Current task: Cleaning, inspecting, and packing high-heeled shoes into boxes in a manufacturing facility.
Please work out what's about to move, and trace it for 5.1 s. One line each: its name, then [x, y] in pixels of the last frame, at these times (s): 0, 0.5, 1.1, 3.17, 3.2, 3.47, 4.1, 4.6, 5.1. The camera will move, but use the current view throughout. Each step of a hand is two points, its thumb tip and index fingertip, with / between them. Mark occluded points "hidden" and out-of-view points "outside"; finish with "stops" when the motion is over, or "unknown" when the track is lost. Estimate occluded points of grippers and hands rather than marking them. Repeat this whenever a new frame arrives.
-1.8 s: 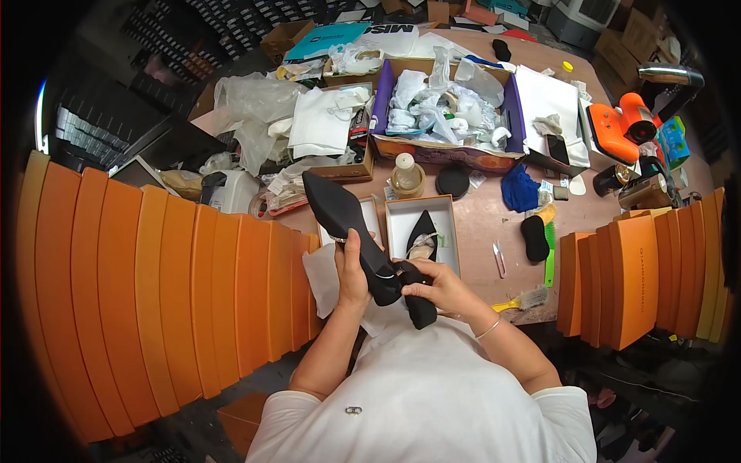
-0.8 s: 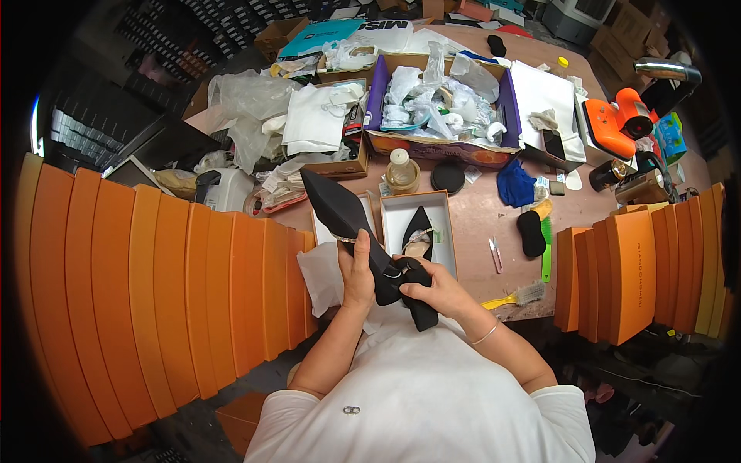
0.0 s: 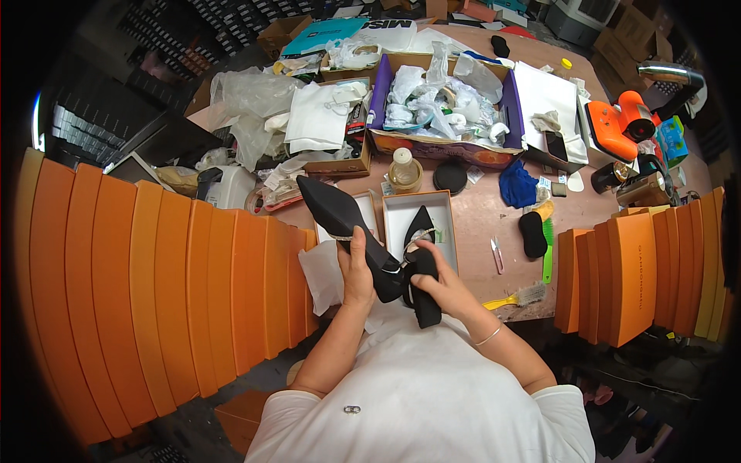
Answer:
black pointed high-heeled shoe: [350, 234] [349, 239] [344, 228] [344, 232] [344, 233] [344, 227] [361, 212] [391, 249] [410, 250]
black cleaning sponge: [424, 292] [415, 292] [416, 290] [409, 283] [417, 278] [403, 276] [433, 247] [430, 272] [418, 264]
left hand: [351, 230]/[361, 229] [337, 227]/[359, 233] [354, 227]/[357, 221] [339, 223]/[361, 226] [335, 223]/[357, 225] [337, 226]/[363, 225] [339, 223]/[370, 208] [390, 263]/[426, 285] [407, 275]/[431, 289]
right hand: [414, 276]/[417, 247] [409, 296]/[397, 278] [398, 280]/[404, 252] [422, 293]/[410, 279] [428, 292]/[417, 278] [404, 292]/[388, 280] [429, 251]/[431, 226] [410, 274]/[402, 239] [416, 244]/[417, 204]

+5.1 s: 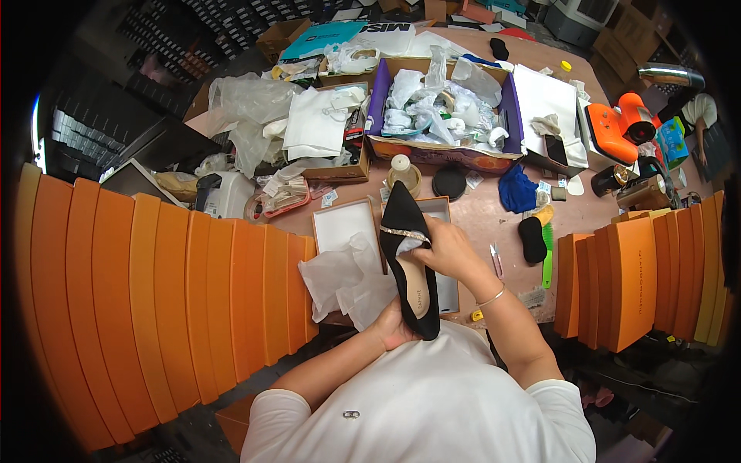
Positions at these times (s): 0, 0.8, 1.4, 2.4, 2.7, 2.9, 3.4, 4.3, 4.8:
black pointed high-heeled shoe: [409, 257] [366, 285] [362, 293] [384, 304] [324, 242] stops
black pointed high-heeled shoe: [423, 237] [423, 237] [423, 237] [423, 237] [423, 237] [426, 269] [425, 307] [444, 330] [418, 286]
black cleaning sponge: [416, 272] [392, 256] [415, 283] [435, 276] [439, 274] [429, 289] [428, 302] [431, 327] [420, 317]
white tissue paper sheet: [368, 299] [368, 299] [368, 299] [368, 299] [368, 299] [368, 299] [430, 269] [375, 270] [363, 269]
left hand: [406, 282]/[430, 295] [409, 275]/[437, 283] [398, 279]/[418, 277] [379, 257]/[396, 273] [341, 272]/[374, 283] [368, 277]/[388, 296] [411, 279]/[439, 289] [399, 262]/[409, 266] [384, 248]/[398, 251]
right hand: [415, 252]/[415, 211] [382, 274]/[380, 241] [419, 295]/[407, 270] [399, 306]/[393, 300] [434, 276]/[445, 255] [421, 283]/[430, 252] [424, 310]/[417, 277] [413, 319]/[410, 316] [421, 313]/[412, 307]

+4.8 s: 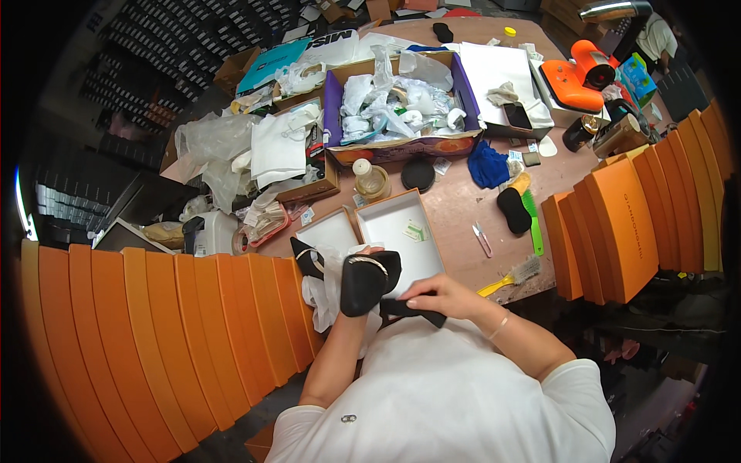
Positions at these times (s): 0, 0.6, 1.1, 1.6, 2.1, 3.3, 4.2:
black pointed high-heeled shoe: [369, 280] [423, 216] [383, 253] [420, 274] [410, 242] [362, 259] [390, 257]
black cleaning sponge: [411, 311] [445, 267] [451, 244] [423, 183] [364, 308] [424, 248] [415, 300]
left hand: [364, 251]/[379, 252] [395, 282]/[398, 261] [407, 260]/[389, 237] [394, 272]/[382, 245] [375, 267]/[388, 266] [379, 246]/[393, 248] [393, 251]/[401, 254]
right hand: [410, 308]/[401, 303] [430, 260]/[425, 253] [446, 254]/[441, 231] [434, 217]/[421, 207] [397, 279]/[374, 273] [433, 251]/[420, 230] [401, 297]/[403, 281]

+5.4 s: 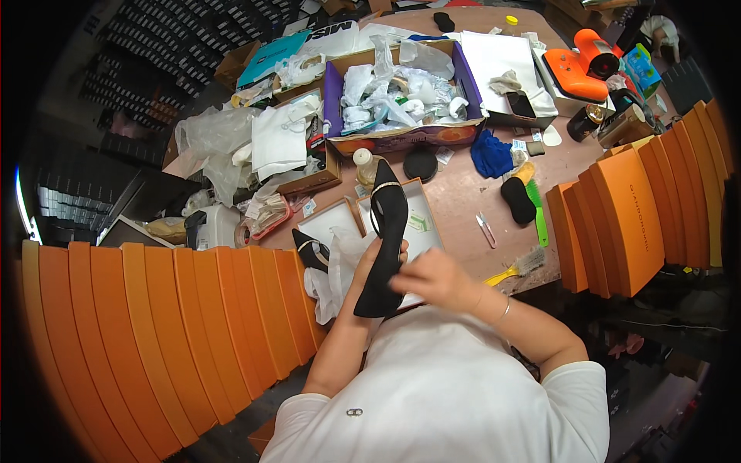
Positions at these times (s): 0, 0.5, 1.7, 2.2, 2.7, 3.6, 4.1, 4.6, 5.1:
black pointed high-heeled shoe: [384, 241] [388, 253] [436, 269] [438, 275] [443, 272] [434, 267] [430, 256] [409, 236] [414, 238]
small gray-tan eraser block: [535, 148] [535, 148] [466, 257] [463, 275] [450, 312] [438, 295] [432, 286] [433, 191] [433, 191]
left hand: [383, 234]/[402, 247] [388, 245]/[399, 249] [436, 279]/[453, 275] [441, 288]/[454, 291] [442, 290]/[455, 290] [433, 288]/[445, 286] [424, 276]/[436, 274] [407, 251]/[428, 236] [413, 240]/[441, 236]
right hand: [413, 289]/[396, 281] [452, 240]/[453, 220] [467, 267]/[466, 250] [465, 292]/[463, 285] [462, 310]/[461, 303] [468, 269]/[463, 261] [444, 290]/[439, 286] [493, 248]/[497, 248] [513, 283]/[518, 278]

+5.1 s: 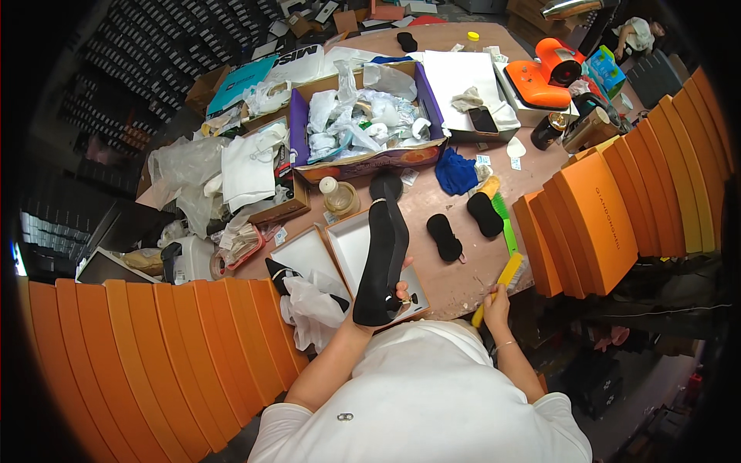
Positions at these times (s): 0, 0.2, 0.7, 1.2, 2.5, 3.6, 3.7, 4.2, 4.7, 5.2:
black pointed high-heeled shoe: [382, 262] [384, 259] [380, 263] [352, 263] [387, 252] [353, 236] [364, 245] [377, 252] [397, 251] [424, 254]
yellow-handled brush: [500, 284] [497, 268] [433, 222] [360, 361] [409, 250] [448, 233] [423, 250] [418, 271] [472, 227] [472, 227]
white tissue paper sheet: [314, 308] [314, 308] [314, 308] [314, 308] [314, 308] [314, 308] [314, 308] [314, 308] [314, 308] [322, 329]
left hand: [381, 264]/[408, 257] [382, 271]/[402, 261] [377, 270]/[387, 263] [351, 281]/[367, 278] [359, 279]/[388, 268] [331, 269]/[361, 256] [338, 276]/[372, 265] [354, 285]/[387, 279] [373, 282]/[399, 276] [314, 355]/[312, 333]
right hand: [487, 294]/[492, 288] [496, 291]/[502, 272] [457, 236]/[440, 216] [384, 362]/[359, 343] [398, 271]/[410, 231] [447, 261]/[446, 235] [423, 271]/[424, 240] [398, 272]/[401, 240] [431, 279]/[433, 238] [469, 260]/[418, 263]

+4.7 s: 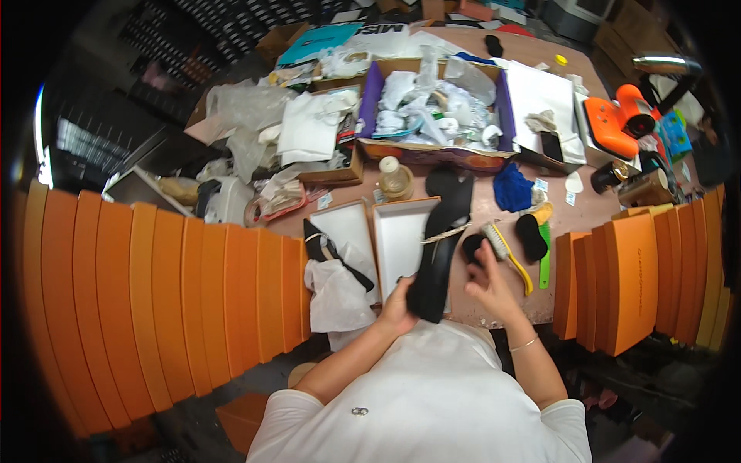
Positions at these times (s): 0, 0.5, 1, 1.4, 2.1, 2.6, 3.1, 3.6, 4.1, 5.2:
black pointed high-heeled shoe: [440, 249] [468, 261] [482, 276] [457, 270] [434, 264] [442, 269] [443, 279] [434, 279] [431, 276] [423, 268]
black cleaning sponge: [474, 248] [474, 248] [474, 248] [474, 248] [490, 240] [466, 274] [451, 211] [437, 252] [449, 276] [477, 266]
white tissue paper sheet: [338, 296] [344, 302] [398, 279] [424, 237] stops
left hand: [409, 271]/[433, 274] [325, 324]/[331, 302] [401, 236]/[402, 225] [444, 273]/[457, 262] [438, 294]/[447, 271] [443, 308]/[450, 278] [447, 315]/[453, 286] [443, 307]/[447, 282] [436, 312]/[443, 287] [385, 251]/[437, 262]
right hand: [465, 287]/[478, 248] [508, 281]/[459, 267] [527, 322]/[475, 290] [488, 300]/[451, 290] [492, 255]/[493, 235] [462, 279]/[449, 261] [457, 236]/[449, 213] [443, 264]/[442, 255] [469, 277]/[468, 259] [542, 263]/[548, 258]

